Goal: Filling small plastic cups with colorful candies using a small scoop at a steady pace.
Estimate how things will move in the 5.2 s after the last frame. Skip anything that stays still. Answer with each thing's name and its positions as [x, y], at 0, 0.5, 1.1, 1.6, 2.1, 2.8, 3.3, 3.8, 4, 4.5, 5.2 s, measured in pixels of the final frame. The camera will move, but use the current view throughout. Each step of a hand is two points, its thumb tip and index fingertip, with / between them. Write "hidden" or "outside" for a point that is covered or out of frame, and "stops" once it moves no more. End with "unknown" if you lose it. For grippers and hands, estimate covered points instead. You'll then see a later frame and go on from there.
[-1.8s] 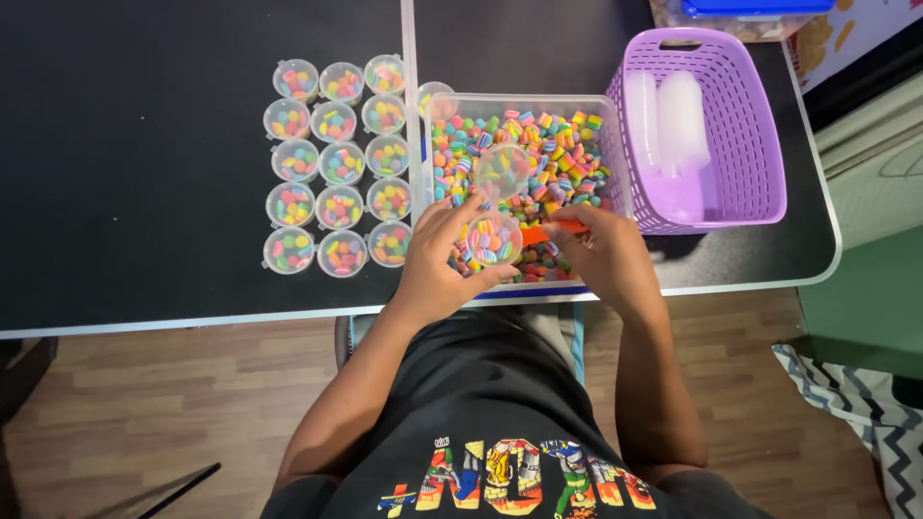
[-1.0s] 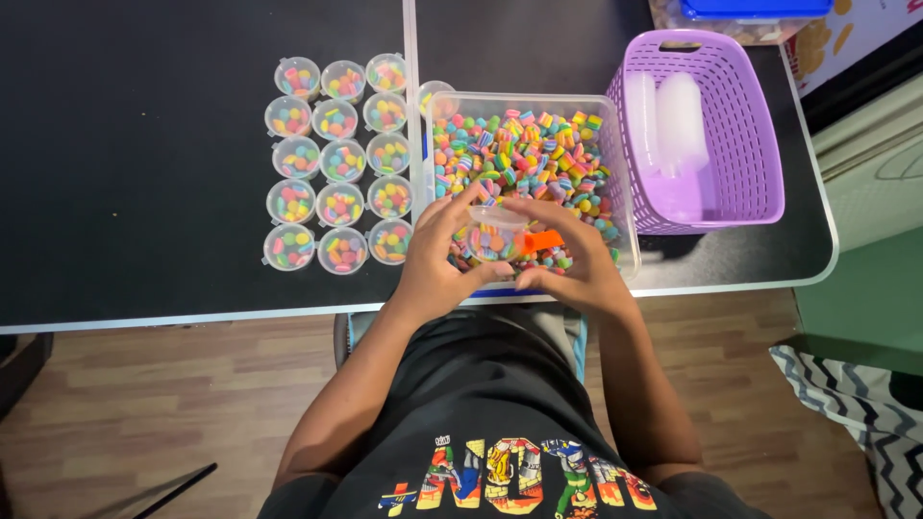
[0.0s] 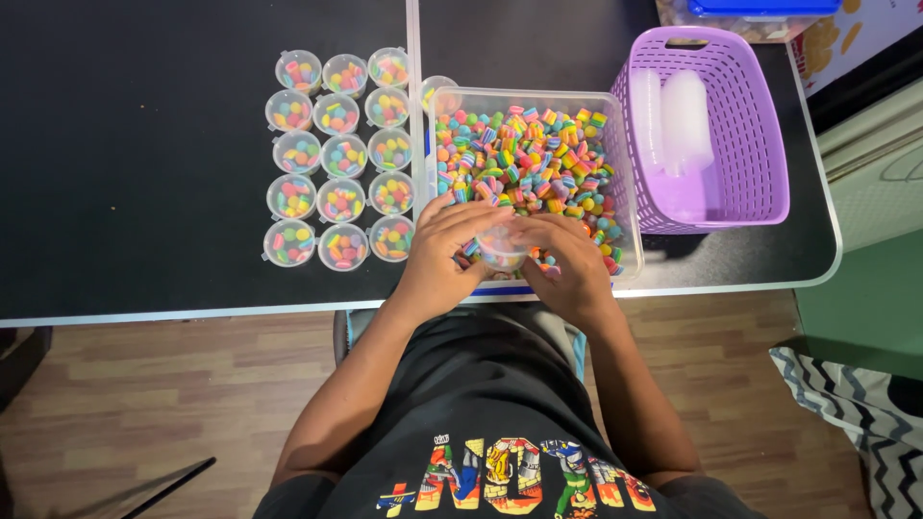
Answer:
left hand: [509, 262]/[511, 215] [493, 260]/[511, 227] [495, 264]/[498, 238] [503, 260]/[506, 238] [506, 254]/[507, 231] [513, 266]/[506, 229] [511, 267]/[502, 232] stops
right hand: [519, 249]/[516, 242] [515, 250]/[514, 241] [503, 261]/[507, 240] [503, 258]/[510, 247] [509, 257]/[517, 243] stops

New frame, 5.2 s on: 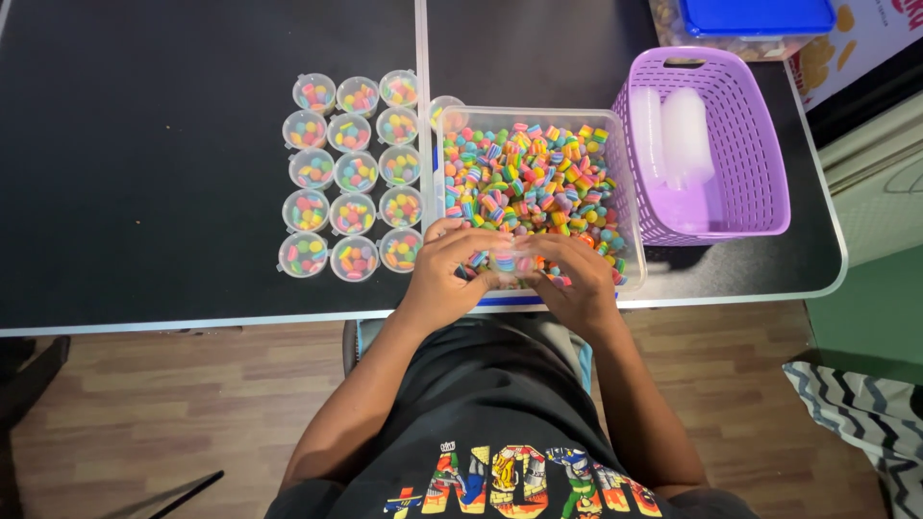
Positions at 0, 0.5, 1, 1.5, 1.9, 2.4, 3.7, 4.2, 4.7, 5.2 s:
clear plastic cup with hinged lid: [512, 262] [501, 254] [441, 42] [456, 75] stops
clear plastic cup with hinged lid: hidden hidden hidden hidden hidden hidden [697, 174] [685, 202] [547, 211] [532, 240]
left hand: [518, 280]/[510, 248] [509, 282]/[507, 237] [455, 71]/[442, 26] [457, 71]/[446, 56] [435, 78]/[450, 91] [428, 85]/[434, 104] [542, 231]/[536, 189] [541, 234]/[538, 190] [547, 256]/[536, 180] [545, 260]/[541, 215]
right hand: [516, 268]/[519, 251] [508, 276]/[519, 257] [505, 280]/[521, 242] [508, 276]/[521, 246] [509, 276]/[524, 247] [618, 214]/[628, 202] [719, 158]/[722, 163] [703, 171]/[707, 181] [568, 224]/[570, 237] [551, 248]/[554, 262]

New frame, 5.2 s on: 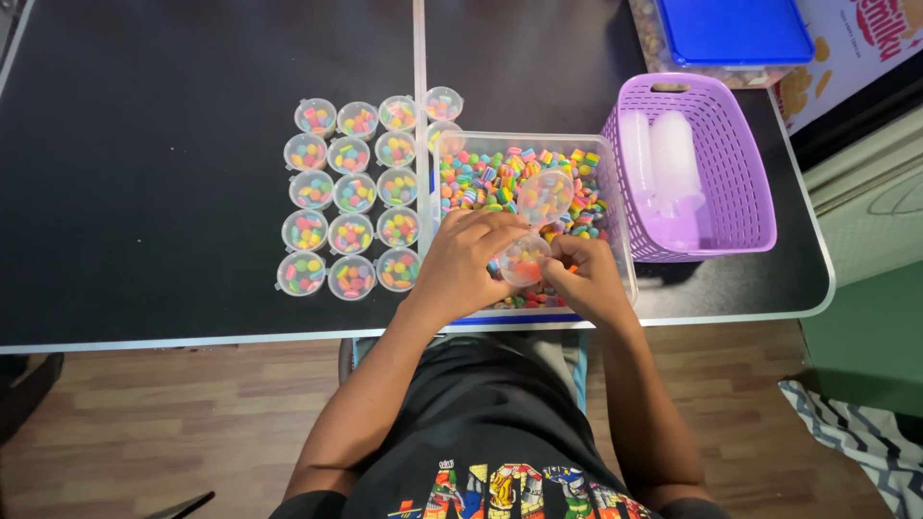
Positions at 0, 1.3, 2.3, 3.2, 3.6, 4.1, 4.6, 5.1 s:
clear plastic cup with hinged lid: [524, 259] [516, 262] [515, 262] [508, 247] [484, 227] stops
small orange scoop: [539, 268] [539, 268] [539, 268] [558, 270] [553, 271] [547, 271] [541, 268] [531, 266]
left hand: [536, 279]/[532, 235] [518, 285]/[521, 232] [528, 282]/[519, 240] [531, 274]/[512, 226] [529, 252]/[496, 207] [512, 235]/[471, 193] [515, 239]/[479, 200] [517, 242]/[481, 203]
right hand: [542, 267]/[545, 281] [530, 266]/[540, 290] [529, 270]/[541, 283] [562, 273]/[562, 251] [561, 283]/[559, 260] [559, 279]/[561, 268] [550, 263]/[547, 256] [541, 258]/[536, 252]

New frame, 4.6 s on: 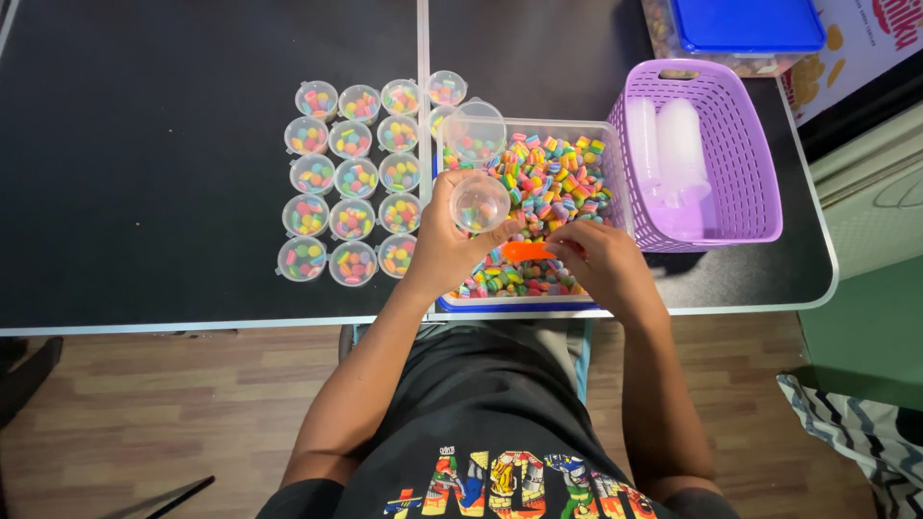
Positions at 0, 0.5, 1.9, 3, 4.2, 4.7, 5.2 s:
clear plastic cup with hinged lid: [479, 203] [481, 205] [483, 206] [499, 221] [502, 223] [500, 221] [496, 215]
small orange scoop: [542, 251] [534, 251] [523, 252] [536, 218] [523, 190] [561, 221] [567, 240]
left hand: [516, 224]/[480, 183] [518, 227]/[482, 187] [522, 229]/[486, 185] [530, 252]/[505, 213] [535, 256]/[509, 204] [536, 254]/[508, 205] [531, 244]/[503, 190]
right hand: [550, 250]/[548, 243] [541, 245]/[536, 239] [533, 244]/[525, 245] [545, 193]/[552, 208] [523, 137]/[553, 178] [575, 158]/[612, 211] [588, 197]/[591, 226]

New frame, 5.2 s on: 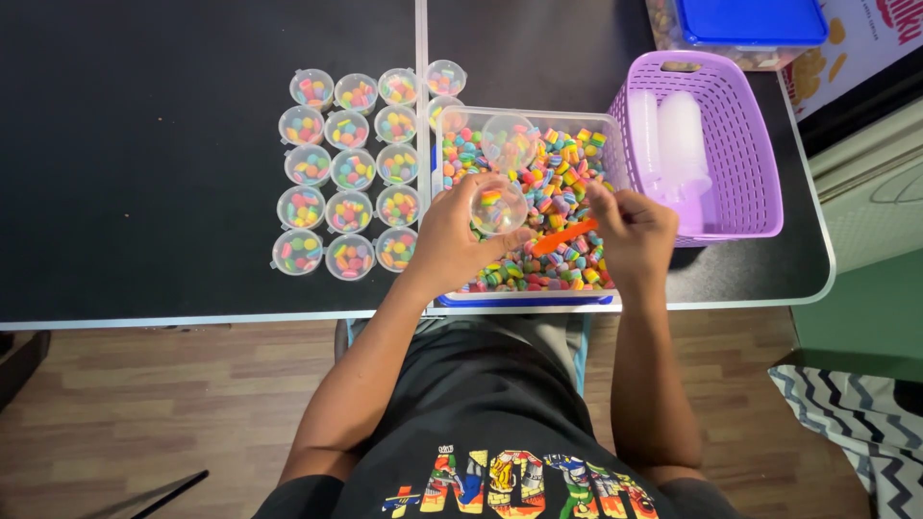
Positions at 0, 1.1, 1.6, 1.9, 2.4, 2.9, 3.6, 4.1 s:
clear plastic cup with hinged lid: [498, 208] [484, 199] [482, 195] [482, 196] [486, 197] stops
small orange scoop: [568, 234] [549, 222] [558, 217] [553, 216] [535, 217] [532, 225] [528, 246] [601, 202]
left hand: [534, 237]/[505, 183] [521, 221]/[481, 177] [516, 220]/[478, 174] [515, 220]/[479, 175] [516, 223]/[483, 175] stops
right hand: [590, 190]/[593, 220] [559, 215]/[558, 210] [576, 208]/[573, 207] [568, 212]/[567, 210] [537, 209]/[531, 208] [541, 218]/[538, 211] [541, 231]/[539, 225] [631, 177]/[631, 176]

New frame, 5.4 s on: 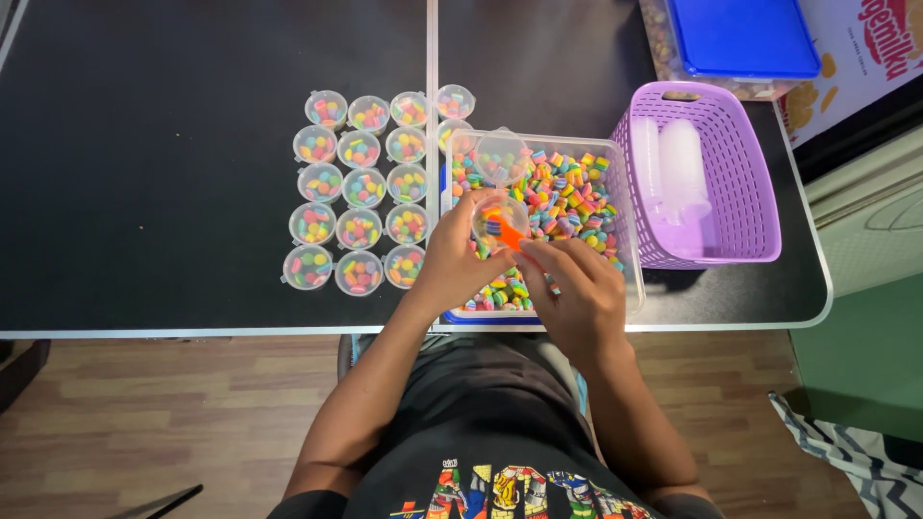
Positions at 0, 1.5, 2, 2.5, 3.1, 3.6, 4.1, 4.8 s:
small orange scoop: [513, 239] [522, 245] [539, 238] [533, 233] [589, 229] [568, 244] [577, 259] [562, 264]
right hand: [519, 250]/[518, 245] [526, 250]/[526, 246] [549, 242]/[546, 240] [542, 236]/[538, 235] [609, 229]/[626, 214] [590, 238]/[588, 230] [587, 248]/[586, 238] [568, 260]/[562, 248]

